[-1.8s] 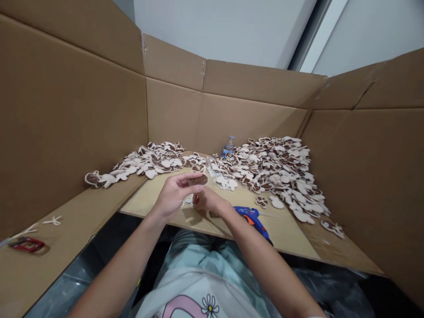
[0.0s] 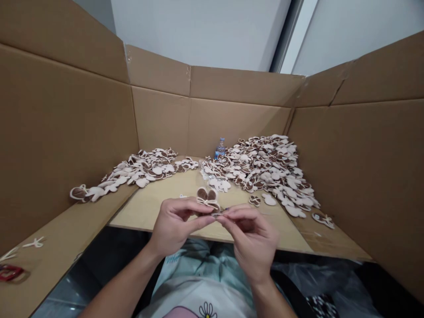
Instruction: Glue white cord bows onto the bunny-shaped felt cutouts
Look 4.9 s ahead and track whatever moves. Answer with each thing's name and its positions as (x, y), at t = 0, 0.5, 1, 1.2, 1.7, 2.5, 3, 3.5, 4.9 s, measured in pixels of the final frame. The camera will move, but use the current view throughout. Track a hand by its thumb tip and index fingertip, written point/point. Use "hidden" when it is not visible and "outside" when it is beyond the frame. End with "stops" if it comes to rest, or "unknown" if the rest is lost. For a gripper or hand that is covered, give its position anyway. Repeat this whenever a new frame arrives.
blue hot glue gun: (244, 216) (244, 216) (244, 216) (244, 216) (244, 216) (244, 216) (244, 216) (244, 216) (251, 204)
brown and white felt bunny: (209, 201) (212, 206) (213, 208) (217, 217) (223, 225) hidden hidden hidden hidden
small white bow piece: (216, 215) (216, 221) (212, 222) (216, 227) (224, 239) hidden hidden hidden hidden
left hand: (215, 220)/(214, 213) (216, 224)/(214, 217) (220, 228)/(211, 219) (225, 234)/(213, 228) (227, 240)/(227, 235) (183, 189)/(178, 191) (181, 187)/(174, 190) (196, 220)/(191, 224) (150, 166)/(146, 164)
right hand: (220, 217)/(229, 220) (217, 220)/(231, 217) (231, 222)/(228, 206) (227, 234)/(219, 218) (226, 226)/(226, 228) (237, 210)/(234, 211) (241, 213)/(244, 220) (243, 215)/(247, 219) (252, 213)/(257, 218)

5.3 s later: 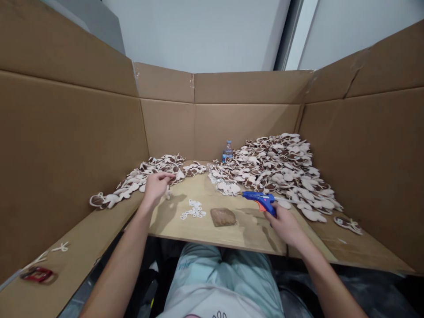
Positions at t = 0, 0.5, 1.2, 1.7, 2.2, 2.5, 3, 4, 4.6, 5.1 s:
blue hot glue gun: (263, 201) (256, 196) (248, 201) (249, 201) (250, 201) (252, 201) (258, 197) (255, 216) stops
brown and white felt bunny: (168, 181) (207, 191) (212, 195) (211, 195) (212, 195) (212, 194) (208, 193) (197, 186) (201, 189) (214, 200)
left hand: (170, 178)/(175, 177) (212, 201)/(210, 196) (214, 201)/(216, 197) (212, 201)/(214, 197) (213, 201)/(214, 197) (212, 201)/(213, 196) (209, 198)/(210, 194) (196, 191)/(198, 186) (199, 194)/(201, 189) (212, 205)/(216, 202)
right hand: (265, 210)/(265, 211) (255, 209)/(257, 204) (245, 216)/(248, 211) (250, 216)/(251, 211) (252, 217)/(252, 211) (253, 215)/(254, 209) (258, 212)/(260, 208) (196, 243)/(197, 224) (201, 241)/(194, 243) (238, 251)/(227, 252)

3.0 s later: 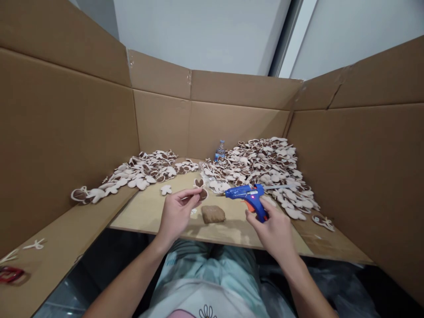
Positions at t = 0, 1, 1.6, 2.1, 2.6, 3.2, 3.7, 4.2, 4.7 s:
blue hot glue gun: (249, 194) (245, 213) stops
brown and white felt bunny: (201, 190) (190, 182) (194, 186) (207, 197) (217, 201) (225, 206) (226, 209) (226, 211) (223, 214)
small white bow piece: hidden hidden hidden (221, 239) (230, 221) (229, 220) (229, 222) (228, 224) (227, 226)
left hand: (202, 195)/(203, 191) (189, 187)/(190, 183) (192, 190)/(194, 186) (204, 201)/(209, 198) (215, 213)/(221, 205) (224, 223)/(229, 211) (225, 223)/(230, 217) (226, 223)/(229, 219) (228, 228)/(220, 224)
right hand: (247, 209)/(249, 205) (186, 239)/(188, 221) (191, 237)/(184, 239) (228, 245)/(218, 246) (232, 227)/(233, 224) (236, 227)/(227, 221) (233, 226)/(233, 214) (230, 234)/(233, 213) (240, 214)/(237, 219)

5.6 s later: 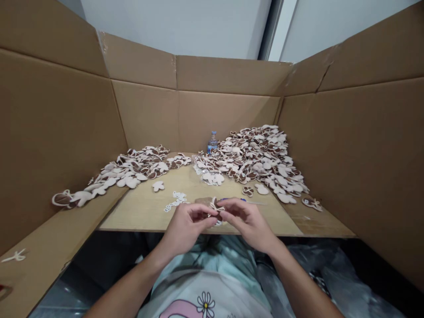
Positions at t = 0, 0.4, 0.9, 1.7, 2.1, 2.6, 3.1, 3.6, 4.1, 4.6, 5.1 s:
blue hot glue gun: (242, 201) (242, 201) (242, 201) (242, 201) (236, 206) (236, 199) (233, 186) (226, 192) (226, 192) (228, 192) (229, 191)
brown and white felt bunny: (158, 186) (158, 186) (158, 186) (158, 186) (160, 187) (167, 187) (173, 183) (188, 188) stops
left hand: (218, 221)/(220, 216) (217, 219)/(223, 216) (222, 237)/(217, 227) (164, 194)/(166, 192) (157, 192)/(160, 192) (170, 194)/(172, 192) (174, 183)/(179, 186) (193, 195)/(194, 190) stops
right hand: (221, 214)/(217, 208) (221, 211)/(219, 208) (219, 215)/(221, 219) (234, 197)/(231, 185) (238, 212)/(244, 213) (240, 209)/(245, 211) (236, 199)/(239, 194) (226, 205)/(232, 206) (228, 205)/(231, 206) (230, 204)/(234, 207) (232, 204)/(235, 207)

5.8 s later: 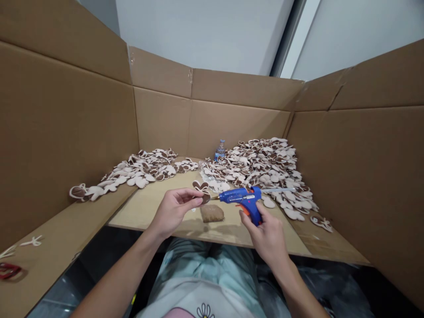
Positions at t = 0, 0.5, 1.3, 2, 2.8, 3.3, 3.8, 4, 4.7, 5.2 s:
blue hot glue gun: (245, 197) (242, 212) (244, 215) stops
brown and white felt bunny: (202, 192) (195, 187) (188, 184) (186, 183) (192, 186) (206, 193) (208, 197) (209, 198) (210, 205) (221, 218)
small white bow piece: hidden hidden hidden (186, 211) (201, 207) (214, 209) (214, 209) (214, 210) hidden hidden
left hand: (204, 200)/(203, 196) (198, 194)/(197, 189) (191, 189)/(189, 184) (189, 189)/(187, 184) (193, 193)/(193, 188) (209, 209)/(207, 199) (212, 210)/(207, 205) (213, 212)/(208, 207) (216, 219)/(205, 211) (222, 229)/(222, 225)

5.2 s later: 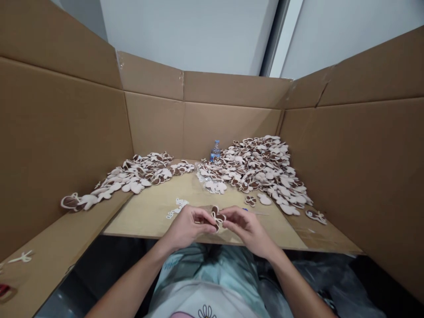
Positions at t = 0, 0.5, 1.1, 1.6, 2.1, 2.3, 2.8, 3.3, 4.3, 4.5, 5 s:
blue hot glue gun: (244, 209) (244, 209) (244, 209) (244, 209) (242, 214) (243, 210) (246, 194) (237, 198) (235, 201) stops
brown and white felt bunny: (217, 219) (219, 243) hidden hidden hidden hidden hidden hidden hidden hidden hidden
brown and white felt bunny: hidden hidden hidden (168, 171) (167, 176) (174, 180) (184, 192) (195, 200) stops
left hand: (219, 231)/(218, 226) (210, 217)/(208, 220) (168, 187)/(166, 194) (172, 180)/(172, 174) (170, 173)/(170, 173) (175, 180)/(175, 178) (191, 191)/(185, 186) (202, 205)/(199, 194) (202, 202)/(203, 197) stops
right hand: (224, 223)/(219, 216) (223, 230)/(221, 231) (245, 201)/(244, 207) (251, 198)/(246, 203) (245, 226)/(248, 225) (243, 220)/(246, 220) (242, 206)/(242, 202) (235, 211)/(239, 211) stops

